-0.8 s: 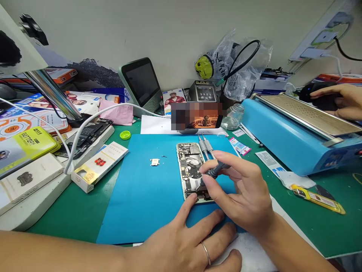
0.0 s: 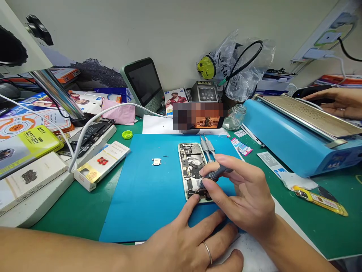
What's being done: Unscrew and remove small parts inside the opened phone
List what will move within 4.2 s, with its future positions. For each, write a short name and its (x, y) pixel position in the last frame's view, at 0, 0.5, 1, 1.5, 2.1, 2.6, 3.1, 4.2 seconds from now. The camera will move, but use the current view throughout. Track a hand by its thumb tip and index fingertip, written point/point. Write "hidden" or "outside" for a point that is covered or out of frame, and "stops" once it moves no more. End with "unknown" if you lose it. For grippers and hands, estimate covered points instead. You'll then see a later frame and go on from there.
dark gray precision screwdriver: (212, 176) (210, 178) (211, 177) (209, 175) (201, 177) (199, 178) (196, 179) (193, 178)
right hand: (207, 180)/(217, 156) (204, 180)/(213, 159) (205, 180)/(212, 157) (205, 178)/(217, 155) (199, 181)/(205, 158) (196, 184)/(197, 164) (198, 182)/(193, 163) (196, 181)/(188, 164)

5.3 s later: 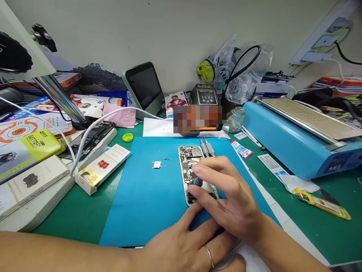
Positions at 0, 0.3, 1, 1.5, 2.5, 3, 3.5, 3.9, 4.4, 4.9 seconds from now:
dark gray precision screwdriver: (197, 181) (194, 184) (194, 183) (184, 187) (190, 182) (189, 182) (189, 182) (188, 183) (196, 176) (200, 175)
left hand: (223, 260)/(239, 254) (224, 259)/(239, 253) (230, 270)/(241, 256) (229, 267)/(240, 256) (227, 265)/(240, 255) (227, 261)/(240, 254) (227, 263)/(240, 255) (229, 271)/(241, 257) (229, 260)/(238, 254) (227, 263)/(239, 255)
right hand: (195, 184)/(191, 173) (196, 186)/(192, 175) (201, 184)/(195, 171) (200, 183)/(193, 169) (202, 183)/(209, 156) (202, 181)/(205, 155) (200, 179)/(204, 151) (200, 177)/(202, 151) (201, 176)/(201, 151) (204, 176)/(206, 150)

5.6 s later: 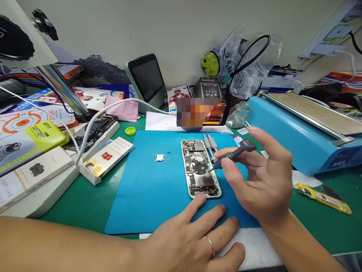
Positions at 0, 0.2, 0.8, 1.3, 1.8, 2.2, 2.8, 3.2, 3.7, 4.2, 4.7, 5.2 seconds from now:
dark gray precision screwdriver: (232, 155) (274, 141) (260, 147) (252, 150) (233, 157) (225, 153) (225, 153) (225, 153) (225, 153) (245, 159) (242, 162) (242, 162)
silver precision screwdriver: (213, 144) (213, 144) (213, 144) (213, 144) (213, 144) (213, 144) (213, 144) (236, 148) (223, 166) stops
left hand: (228, 260)/(241, 246) (225, 261)/(240, 246) outside/(240, 247) outside/(240, 250) outside/(241, 251) outside/(240, 249) outside/(241, 249) (228, 271)/(241, 248) (225, 260)/(241, 247) (226, 264)/(241, 246) (226, 261)/(243, 244) (228, 262)/(243, 248)
right hand: (225, 159)/(251, 127) (253, 146)/(274, 126) (247, 146)/(251, 134) (236, 145)/(230, 144) (232, 153)/(221, 156) (227, 153)/(221, 155) (221, 159)/(220, 161) (251, 141)/(241, 145) (241, 139)/(230, 145) (223, 147)/(221, 148) (231, 136)/(226, 128) (213, 139)/(210, 128)

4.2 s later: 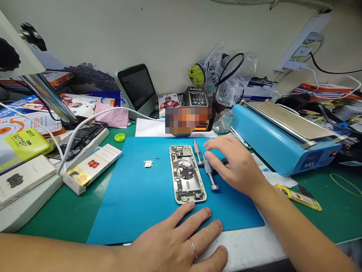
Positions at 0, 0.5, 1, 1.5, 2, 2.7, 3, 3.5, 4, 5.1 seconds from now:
dark gray precision screwdriver: (223, 161) (230, 168) stops
silver precision screwdriver: (209, 172) (209, 172) (209, 172) (209, 172) (212, 173) (191, 169) (197, 178) (191, 185) (189, 186) (187, 189)
right hand: (208, 150)/(206, 151) (214, 140)/(209, 132) (200, 143)/(197, 133) (217, 159)/(207, 156) (214, 180)/(208, 182) (198, 172)/(200, 151) (204, 176)/(209, 156) (196, 182)/(197, 162) (195, 181)/(192, 161) (182, 188)/(180, 181)

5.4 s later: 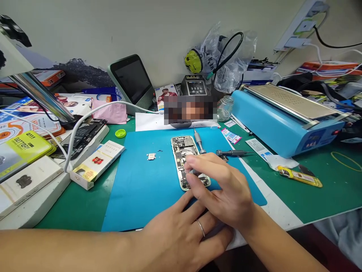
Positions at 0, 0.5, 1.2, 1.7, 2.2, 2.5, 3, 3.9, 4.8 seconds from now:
left hand: (215, 264)/(232, 227) outside/(230, 226) outside/(230, 227) (213, 266)/(230, 226) (212, 258)/(230, 226) outside/(231, 226) outside/(229, 226) (218, 266)/(229, 227) (218, 268)/(228, 228)
right hand: (191, 173)/(184, 165) (195, 171)/(184, 157) (195, 173)/(185, 157) (194, 173)/(188, 154) (192, 174)/(190, 150) (193, 173)/(191, 150) (200, 170)/(187, 159) (200, 170)/(183, 162) (191, 173)/(176, 165)

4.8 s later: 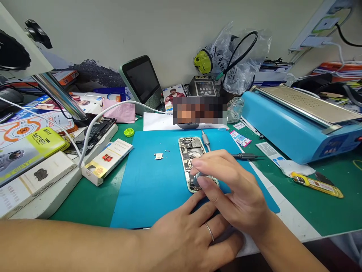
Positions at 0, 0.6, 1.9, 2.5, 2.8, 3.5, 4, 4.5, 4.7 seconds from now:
silver precision screwdriver: (198, 178) (244, 137) (220, 148) (246, 145) (242, 150) (253, 154) (275, 138) (257, 149) (254, 152)
left hand: outside/(236, 235) (228, 258)/(240, 233) (228, 249)/(242, 234) (225, 244)/(240, 232) (226, 241)/(240, 232) (225, 241)/(240, 233) (224, 242)/(236, 233) (230, 235)/(239, 218) (240, 254)/(238, 194)
right hand: (201, 176)/(188, 167) (234, 141)/(244, 119) (218, 149)/(213, 149) (271, 127)/(252, 131) (254, 134)/(235, 145) (265, 137)/(244, 152) (305, 112)/(271, 128) (279, 123)/(250, 138) (271, 130)/(244, 146)

